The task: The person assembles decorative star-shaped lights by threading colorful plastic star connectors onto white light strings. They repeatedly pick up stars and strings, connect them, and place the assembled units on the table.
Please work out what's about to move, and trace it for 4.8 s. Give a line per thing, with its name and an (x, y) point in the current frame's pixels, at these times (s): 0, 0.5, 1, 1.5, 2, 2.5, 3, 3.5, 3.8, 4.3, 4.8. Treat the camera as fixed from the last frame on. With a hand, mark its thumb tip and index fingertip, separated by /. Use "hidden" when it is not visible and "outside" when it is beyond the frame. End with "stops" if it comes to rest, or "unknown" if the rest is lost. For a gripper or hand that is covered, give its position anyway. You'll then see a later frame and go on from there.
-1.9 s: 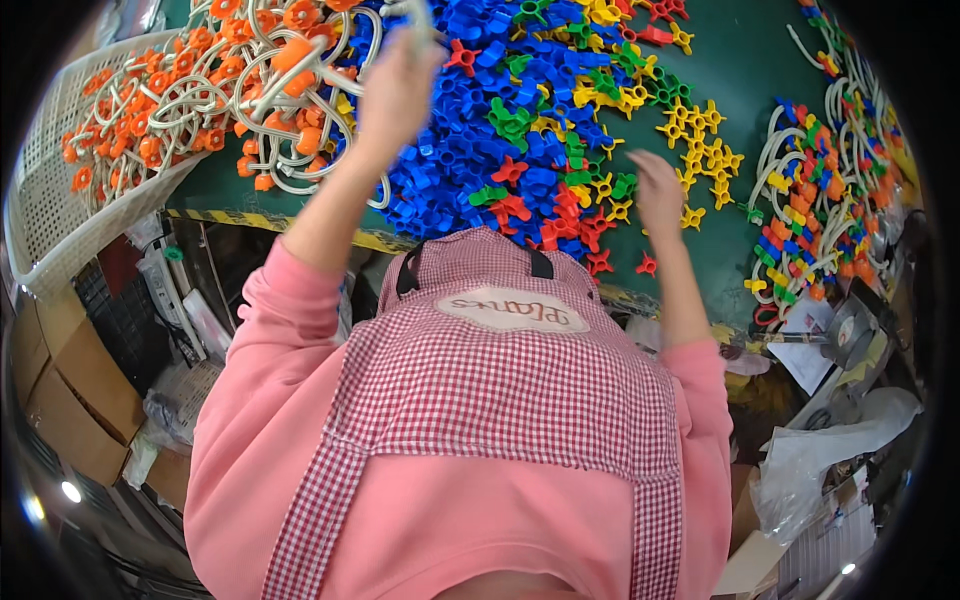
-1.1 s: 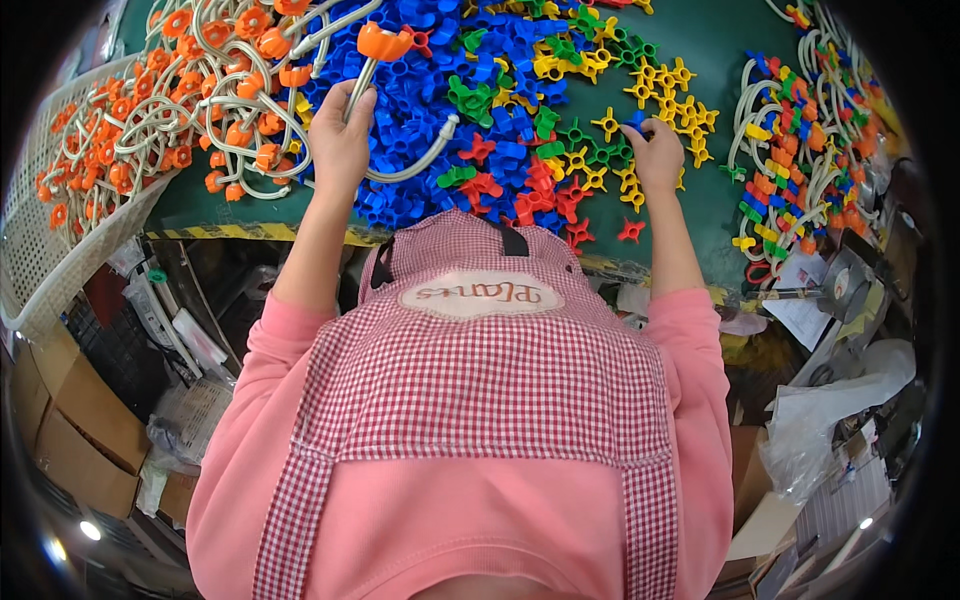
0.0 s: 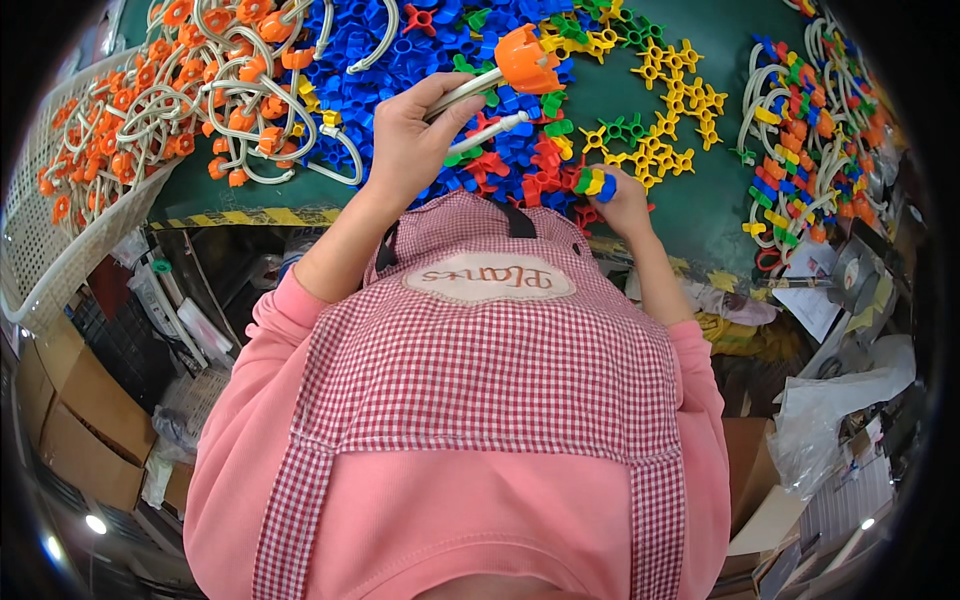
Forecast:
white cord with orange flower cap: (480, 84) (509, 106) (539, 147) (540, 158) (503, 78) (770, 146) hidden hidden hidden hidden hidden
stack of blue, yellow, green and red stars: (595, 183) (603, 161) (616, 168) (547, 184) (580, 172) (786, 156) hidden hidden hidden hidden hidden
bunch of cords threaded with colorful stars: (777, 97) (777, 97) (777, 97) (777, 97) (777, 97) (777, 97) (778, 55) (804, 40) (801, 15) (799, 13) hidden
left hand: (480, 104)/(475, 82) (514, 125)/(514, 100) (528, 156)/(535, 132) (532, 163)/(543, 141) (520, 85)/(530, 71) (504, 86)/(516, 78) (489, 86)/(503, 85) (485, 67)/(495, 65) (496, 83)/(507, 81) (477, 82)/(488, 81) (499, 87)/(509, 84)
right hand: (592, 192)/(594, 174) (587, 173)/(589, 155) (582, 176)/(590, 146) (563, 196)/(566, 147) (622, 146)/(615, 128) (759, 147)/(784, 160) (735, 96)/(754, 84) (770, 48)/(775, 50) (756, 24)/(769, 29) (759, 5)/(764, 10) unknown

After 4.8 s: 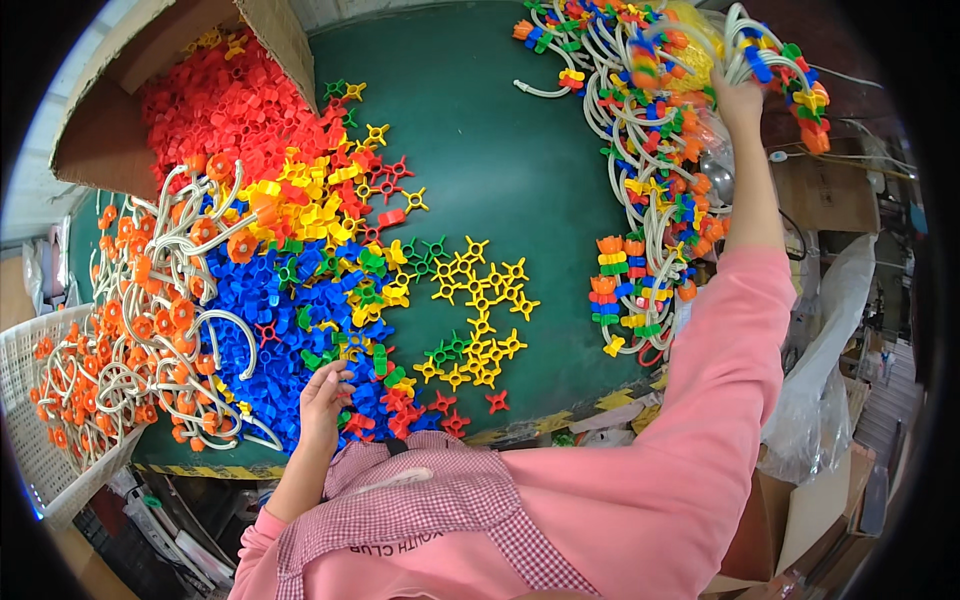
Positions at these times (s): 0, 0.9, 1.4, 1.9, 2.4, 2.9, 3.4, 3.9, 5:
bunch of cords threaded with colorful stars: (762, 63) (659, 113) hidden hidden hidden hidden hidden hidden hidden
white cord with orange flower cap: (225, 316) (225, 316) (225, 316) (224, 333) (318, 401) (243, 408) (271, 408) (273, 411) (332, 397)
stack of blue, red and yellow stars: hidden hidden hidden hidden (427, 320) (458, 326) (463, 304) (464, 352) (433, 388)
left hand: (333, 372)/(343, 362) (320, 385)/(329, 374) (250, 379)/(216, 371) (258, 376)/(253, 368) (329, 404)/(313, 385) (255, 415)/(242, 394) (279, 410)/(271, 391) (284, 413)/(277, 393) (332, 408)/(333, 387)
right hand: (707, 76)/(719, 77) (668, 198)/(682, 183) (467, 306)/(468, 279) (404, 334)/(389, 320) (414, 337)/(414, 326) (436, 341)/(448, 327) (449, 315)/(455, 303) (453, 365)/(454, 345) (411, 411)/(409, 394)

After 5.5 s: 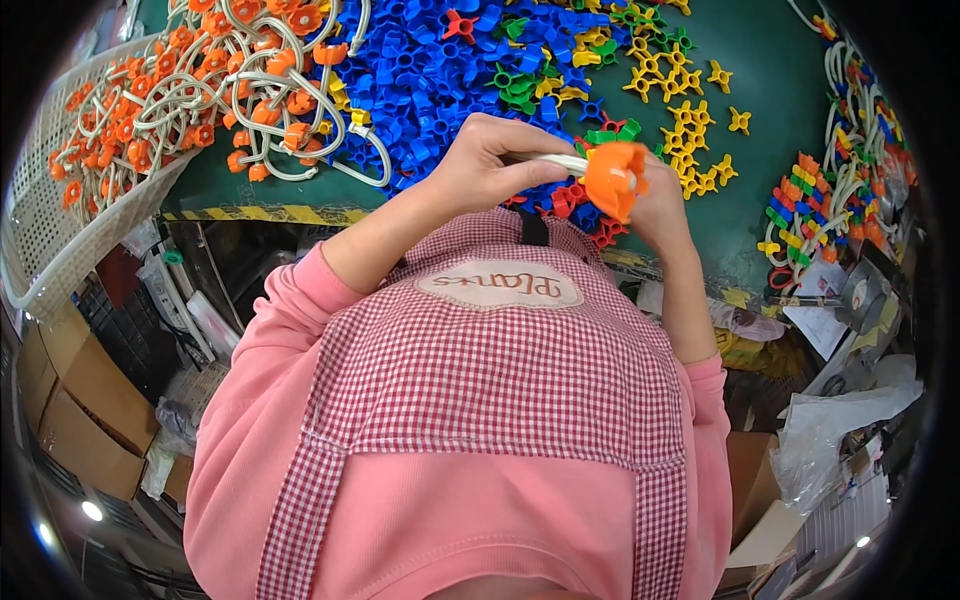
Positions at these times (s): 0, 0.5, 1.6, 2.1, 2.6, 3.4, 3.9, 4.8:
white cord with orange flower cap: (567, 162) (523, 119) (789, 62) stops
stack of blue, red and yellow stars: (585, 168) (543, 175) (816, 72) stops
green plastic star: (622, 132) (618, 142) (781, 74) stops
white cord with orange flower cap: hidden hidden (320, 69) (401, 18) (407, 46) (441, 57) (463, 58) (485, 70)
stack of red, blue, yellow and green stars: hidden hidden hidden (606, 130) (597, 120) (578, 105) (623, 135) (603, 127)
left hand: (561, 167)/(571, 149) (521, 129)/(530, 113) (332, 89)/(280, 90) (367, 48)/(368, 33) (377, 79)/(386, 62) (411, 85)/(423, 76) (432, 78)/(449, 73) (459, 86)/(474, 86)
right hand: (594, 191)/(604, 162) (627, 149)/(635, 132) (740, 124)/(751, 118) (614, 138)/(604, 121) (599, 123)/(598, 105) (577, 107)/(579, 93) (620, 148)/(630, 132) (592, 136)/(596, 119)

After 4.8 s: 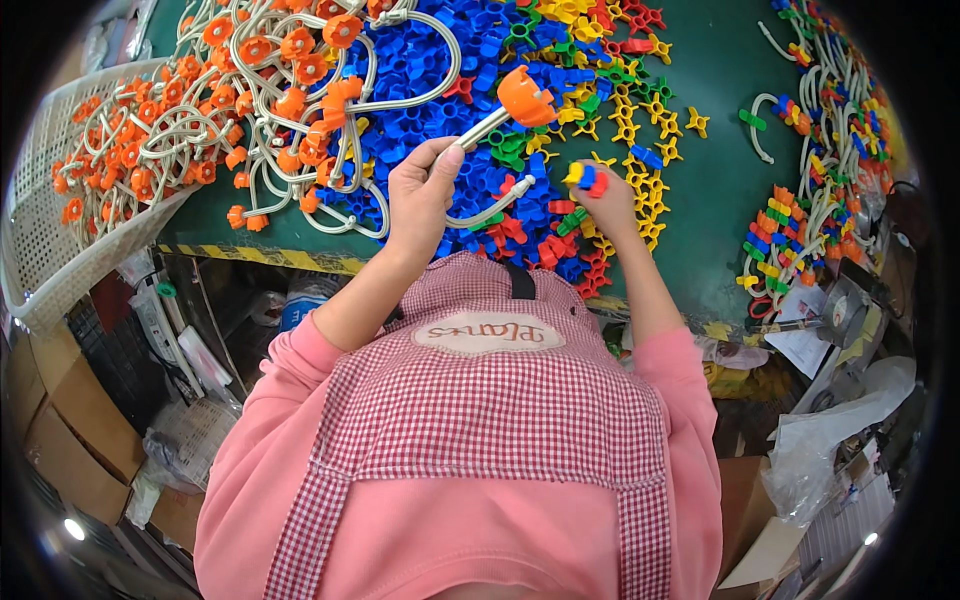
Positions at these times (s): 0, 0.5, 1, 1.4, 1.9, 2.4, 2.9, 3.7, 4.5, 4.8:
white cord with orange flower cap: (480, 130) (543, 162) (576, 197) (550, 187) (523, 117) (498, 78) (772, 112) stops
stack of red, blue, yellow and green stars: (586, 178) (595, 202) (561, 221) (571, 216) (559, 217) (526, 181) (791, 118) stops
white cord with orange flower cap: (425, 93) (425, 93) (425, 93) (425, 93) (425, 93) (425, 93) (425, 96) (417, 154) (461, 123) (541, 146)
stack of yellow, green and blue stars: hidden hidden hidden hidden hidden hidden hidden (656, 145) (602, 114) (580, 176)
left hand: (457, 149)/(470, 147) (519, 171)/(520, 162) (546, 205)/(551, 193) (526, 199)/(539, 191) (476, 135)/(496, 142) (496, 115)/(496, 81) (432, 115)/(423, 94) (424, 143)/(409, 133) (467, 135)/(465, 126) (531, 154)/(532, 144)
right hand: (576, 189)/(580, 171) (588, 217)/(583, 195) (559, 230)/(559, 200) (585, 232)/(589, 199) (574, 221)/(557, 177) (623, 164)/(620, 150) (664, 114)/(682, 93) (650, 155)/(663, 132) (596, 123)/(609, 113) (566, 194)/(571, 181)

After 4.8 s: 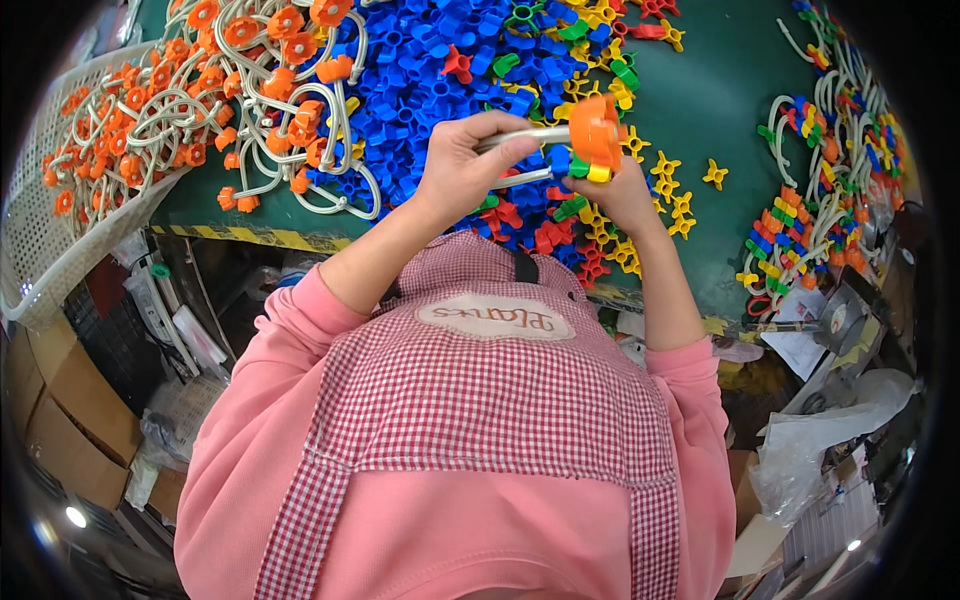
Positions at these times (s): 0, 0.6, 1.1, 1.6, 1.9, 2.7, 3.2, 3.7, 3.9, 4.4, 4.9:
white cord with orange flower cap: (537, 136) (474, 154) (496, 169) (515, 200) (499, 222) (783, 142) (783, 128) stops
stack of yellow, green and blue stars: (579, 167) (514, 193) (527, 212) (526, 238) (662, 180) (805, 129) (805, 122) stops
red plastic star: hidden hidden (594, 234) (603, 223) (579, 202) (787, 174) (785, 160) stops
white cord with orange flower cap: hidden hidden hidden hidden hidden hidden (314, 98) (298, 91) (288, 71) (227, 48) (466, 130)
white cord with orange flower cap: hidden hidden hidden (345, 124) (345, 124) (345, 124) (345, 124) (329, 118) (394, 161) stops
stack of red, green, blue and yellow stars: hidden hidden hidden hidden hidden (670, 294) (659, 281) (650, 218) (642, 183) (672, 146) (652, 155)
left hand: (528, 141)/(529, 131) (468, 164)/(475, 153) (489, 180)/(494, 169) (508, 209)/(514, 191) (497, 219)/(501, 206) (503, 141)/(507, 106) (321, 107)/(297, 98) (307, 118)/(304, 106) (290, 90)/(286, 90) (235, 110)/(239, 102) (450, 186)/(447, 151)
right hand: (564, 182)/(571, 168) (613, 229)/(612, 225) (589, 246)/(598, 232) (589, 229)/(597, 205) (569, 244)/(574, 217) (796, 181)/(786, 173) (630, 284)/(655, 267) (627, 217)/(641, 205) (625, 177)/(636, 160) (661, 138)/(669, 133) (656, 150)/(652, 122)

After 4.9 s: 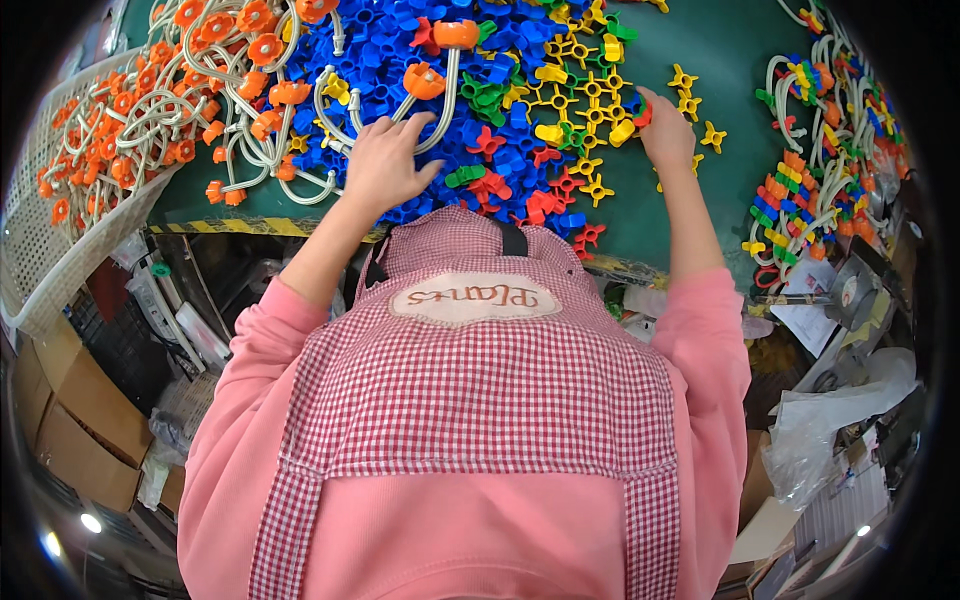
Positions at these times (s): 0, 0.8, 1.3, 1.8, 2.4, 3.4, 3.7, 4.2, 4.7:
white cord with orange flower cap: (447, 102) (489, 89) (560, 94) (558, 133) (528, 147) (608, 110) (783, 92) (794, 87) (794, 87)
stack of red, green, blue and yellow stars: (641, 112) (655, 168) (596, 188) (560, 187) (527, 193) (668, 242) (785, 126) (799, 120) (799, 120)
left hand: (433, 160)/(428, 125) (440, 111)/(442, 100) (517, 101)/(521, 103) (510, 134)/(515, 128) (467, 155)/(491, 153) (618, 156)/(649, 150) (707, 209)/(704, 181) (677, 194)/(675, 180) (693, 166)/(690, 162)
right hand: (650, 115)/(643, 87) (646, 166)/(662, 155) (576, 194)/(586, 165) (565, 193)/(569, 164) (547, 209)/(548, 179) (721, 231)/(719, 222) (809, 169)/(801, 162) (910, 283)/(909, 273) unknown

